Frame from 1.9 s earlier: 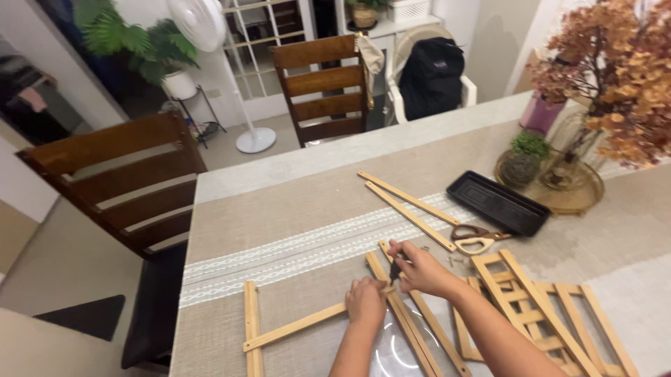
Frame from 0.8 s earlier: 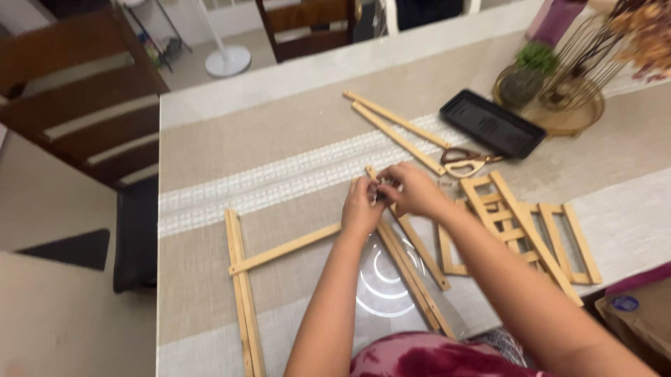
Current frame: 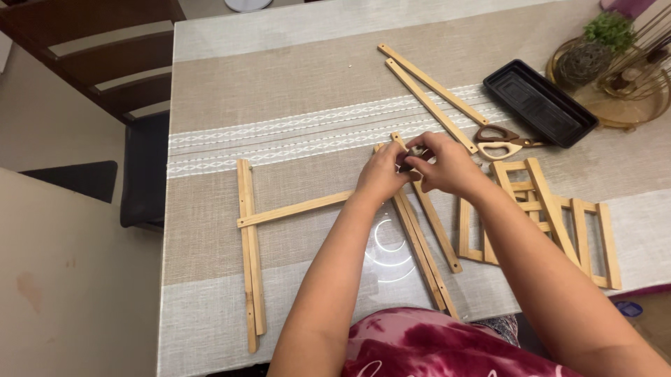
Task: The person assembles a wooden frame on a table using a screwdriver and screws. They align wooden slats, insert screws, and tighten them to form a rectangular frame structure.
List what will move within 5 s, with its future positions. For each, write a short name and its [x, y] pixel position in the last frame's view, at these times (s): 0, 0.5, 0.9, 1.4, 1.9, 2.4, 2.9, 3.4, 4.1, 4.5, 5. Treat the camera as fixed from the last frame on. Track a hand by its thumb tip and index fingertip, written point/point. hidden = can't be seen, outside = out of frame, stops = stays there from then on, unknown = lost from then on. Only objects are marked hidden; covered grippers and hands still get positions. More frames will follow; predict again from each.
black screwdriver: [410, 159] [452, 159] [475, 174] [498, 176] [496, 175] [495, 172] [477, 170] [474, 173] stops
flat wooden slat: [317, 203] [321, 202] [331, 202] [323, 203] [323, 203] [323, 203] [322, 203] [322, 202] [319, 206] [319, 206] [322, 200]
left hand: [414, 179]/[402, 158] [405, 182]/[409, 172] [439, 185]/[438, 180] [439, 176]/[432, 168] [429, 157]/[432, 156] [439, 164]/[443, 163] [403, 172]/[402, 169] [402, 176]/[402, 175] [400, 174]/[397, 171] [399, 175]/[397, 173] [401, 178]/[402, 174]
right hand: [411, 162]/[410, 148] [465, 153]/[465, 142] [492, 172]/[493, 163] [519, 177]/[521, 167] [516, 176]/[519, 166] [515, 177]/[520, 165] [498, 174]/[503, 162] [494, 175]/[497, 163] stops

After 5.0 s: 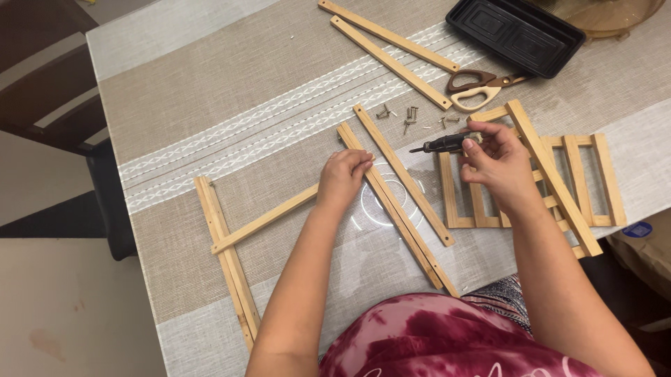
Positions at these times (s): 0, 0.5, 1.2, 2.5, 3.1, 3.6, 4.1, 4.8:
black screwdriver: [447, 143] [412, 137] [382, 142] [369, 147] [369, 152] [373, 142] [367, 143] [373, 143]
left hand: [370, 162]/[370, 157] [372, 167]/[368, 156] [374, 163]/[369, 158] [378, 163]/[369, 163] [380, 166]/[369, 160] [383, 157]/[373, 144] [380, 154]/[372, 139] [379, 160]/[376, 144]
right hand: [467, 143]/[469, 127] [423, 138]/[423, 120] [388, 148]/[381, 132] [364, 144]/[380, 129] [364, 150]/[384, 136] [364, 151]/[365, 117] [367, 144]/[382, 132] [366, 144]/[388, 136]

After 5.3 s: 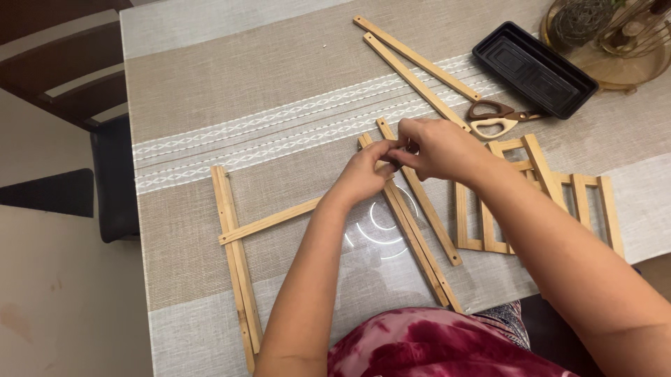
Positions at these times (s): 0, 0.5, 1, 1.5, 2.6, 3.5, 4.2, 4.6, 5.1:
black screwdriver: [395, 155] [396, 151] [397, 152] [398, 155] [393, 160] [397, 160] [409, 163] [396, 165] [396, 166]
hinged pair of wooden slats: [409, 226] [409, 226] [409, 226] [409, 226] [402, 221] [403, 219] [398, 219] [391, 216] [389, 213]
left hand: [395, 168]/[404, 146] [396, 167]/[395, 149] [398, 167]/[398, 146] [398, 174]/[396, 153] [385, 184]/[381, 168] [382, 181]/[384, 169] stops
right hand: [390, 157]/[404, 144] [401, 157]/[390, 142] [395, 159]/[407, 152] [402, 168]/[394, 151] [384, 167]/[389, 146] [392, 116]/[405, 146] [415, 165]/[402, 159] [429, 165]/[393, 158] [433, 167]/[408, 155]

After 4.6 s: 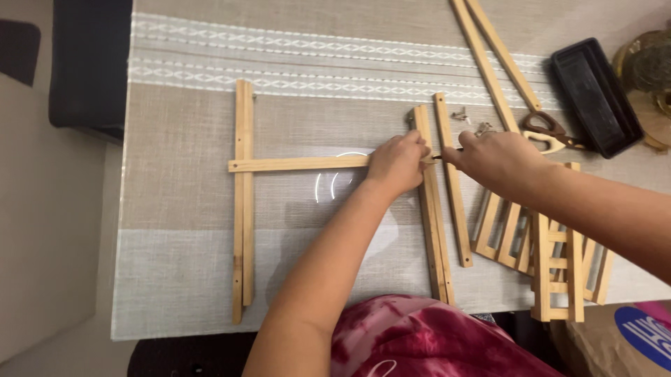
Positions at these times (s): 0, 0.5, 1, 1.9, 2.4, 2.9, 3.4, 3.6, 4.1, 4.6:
right hand: [488, 170]/[451, 147] [487, 173]/[467, 150] [474, 173]/[470, 156] [484, 168]/[443, 144] [472, 164]/[473, 143] [493, 173]/[453, 152] [487, 161]/[484, 145] [463, 170]/[489, 154] [471, 173]/[472, 142] [471, 172]/[485, 162]

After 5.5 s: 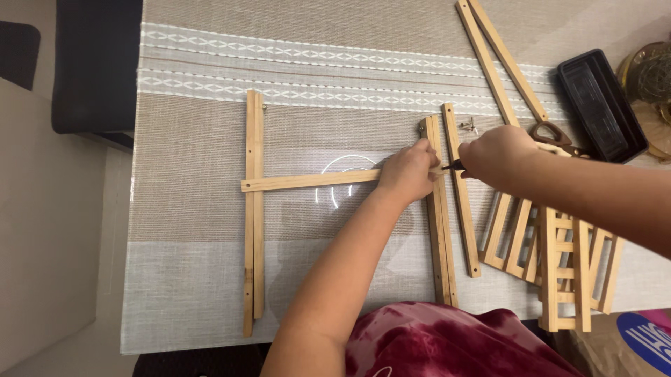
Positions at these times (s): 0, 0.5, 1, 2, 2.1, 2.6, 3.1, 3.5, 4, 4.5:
black screwdriver: [459, 164] [467, 155] [462, 144] [451, 211] [453, 212] [462, 204] [447, 204] [482, 210] [490, 156] [482, 149]
flat wooden slat: [342, 178] [341, 178] [348, 172] [345, 159] [349, 159] [360, 162] [367, 166] [395, 182] [385, 200] [387, 189]
hinged pair of wooden slats: [439, 213] [438, 212] [445, 215] [442, 215] [445, 216] [442, 220] [453, 225] [475, 246] [457, 243] [457, 243]
hinged pair of wooden slats: [254, 212] [254, 212] [254, 212] [254, 212] [254, 212] [254, 212] [273, 218] [305, 231] [296, 230] [296, 230]
small metal screw: [440, 169] [439, 168] [461, 184] stops
left hand: [432, 177]/[437, 165] [431, 177]/[436, 166] [436, 173]/[438, 160] [435, 172]/[438, 160] [438, 172]/[441, 159] [333, 165]/[307, 124] [282, 195]/[251, 156] [338, 195]/[328, 168] [435, 216]/[433, 205] [410, 196]/[410, 188]
right hand: [480, 177]/[484, 157] [500, 177]/[465, 170] [471, 166]/[471, 150] [431, 229]/[448, 219] [432, 229]/[450, 219] [447, 216]/[458, 215] [440, 223]/[456, 209] [475, 225]/[487, 219] [476, 165]/[490, 162] [475, 155]/[482, 158]

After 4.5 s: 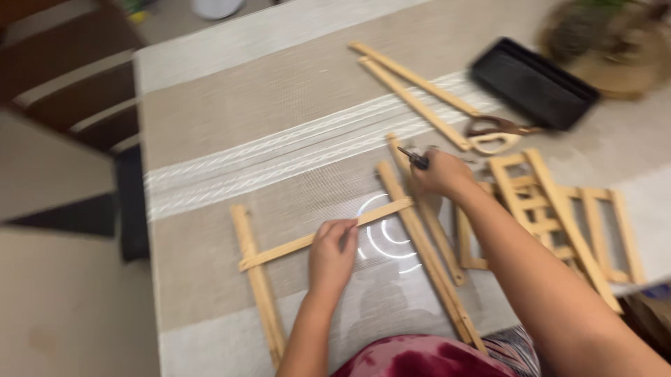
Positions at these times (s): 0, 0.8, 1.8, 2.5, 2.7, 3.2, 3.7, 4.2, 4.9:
black screwdriver: [417, 160] [297, 263] [294, 245] [291, 244] [293, 240] [293, 238] [289, 239] [289, 245] [279, 253]
hinged pair of wooden slats: [260, 291] [254, 316] [252, 323] [250, 323] [253, 323] [257, 318] [259, 315] stops
small metal screw: hidden [241, 279] [238, 260] [237, 260] [240, 255] [242, 255] [240, 254] hidden hidden
left hand: [354, 229]/[354, 222] [243, 285]/[246, 282] [232, 262]/[232, 259] [234, 261]/[233, 254] [234, 271]/[237, 253] [237, 270]/[239, 252] [263, 277]/[229, 258] [267, 279]/[239, 249] [274, 275]/[238, 246]
right hand: [412, 167]/[424, 167] [299, 267]/[279, 249] [298, 253]/[281, 240] [292, 254]/[280, 239] [298, 252]/[281, 237] [307, 253]/[283, 235] [300, 253]/[279, 236] [300, 249]/[267, 243] [279, 260]/[256, 246]

